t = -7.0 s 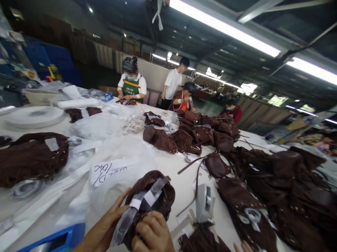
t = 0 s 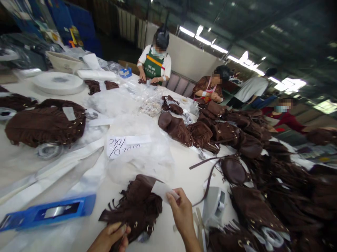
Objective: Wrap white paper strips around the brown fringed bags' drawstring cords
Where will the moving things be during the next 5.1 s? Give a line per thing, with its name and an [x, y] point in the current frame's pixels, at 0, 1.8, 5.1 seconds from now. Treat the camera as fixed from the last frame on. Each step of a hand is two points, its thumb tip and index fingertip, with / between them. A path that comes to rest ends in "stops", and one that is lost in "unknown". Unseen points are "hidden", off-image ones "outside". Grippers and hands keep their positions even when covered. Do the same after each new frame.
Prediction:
white paper strip: [164, 191] outside outside

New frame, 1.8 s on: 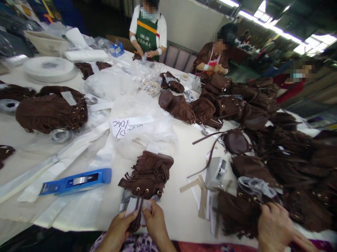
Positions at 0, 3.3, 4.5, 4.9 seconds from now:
white paper strip: [138, 206] [135, 213] stops
left hand: [140, 210]/[140, 211] [132, 203]/[131, 212] [131, 208]/[133, 206] [135, 210]/[136, 207]

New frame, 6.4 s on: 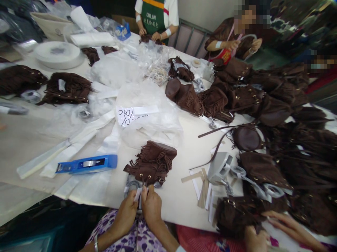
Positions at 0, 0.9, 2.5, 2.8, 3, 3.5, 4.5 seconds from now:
white paper strip: [141, 195] [139, 200] [141, 197] [140, 200] [138, 201] [140, 204] [143, 201]
left hand: [137, 201]/[141, 197] [142, 202]/[140, 199] [143, 204]/[143, 197] [140, 196]/[139, 197] [136, 197]/[137, 197] [144, 200]/[139, 204] [146, 197]/[145, 196]
right hand: [146, 188]/[146, 191] [145, 193]/[142, 198] [145, 193]/[145, 194] [145, 194]/[144, 193] [145, 194]/[144, 193] [145, 193]/[144, 194] [147, 198]/[146, 193]

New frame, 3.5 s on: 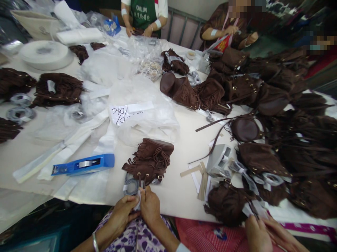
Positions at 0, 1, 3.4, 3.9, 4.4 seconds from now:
white paper strip: [137, 201] [140, 197] hidden hidden [134, 193]
small piece of clear tape: hidden hidden hidden [229, 178] [161, 180]
left hand: [142, 197]/[137, 201] [143, 193]/[143, 192] unknown
right hand: [143, 189]/[141, 191] [144, 194]/[143, 190] [225, 169]/[225, 174] [229, 177]/[227, 178] [164, 178]/[164, 181]

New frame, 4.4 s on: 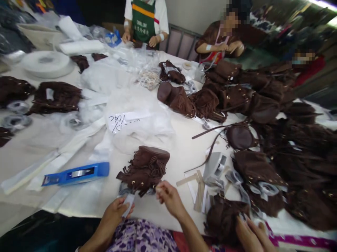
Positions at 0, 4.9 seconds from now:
brown fringed drawstring bag: [145, 171] [157, 156]

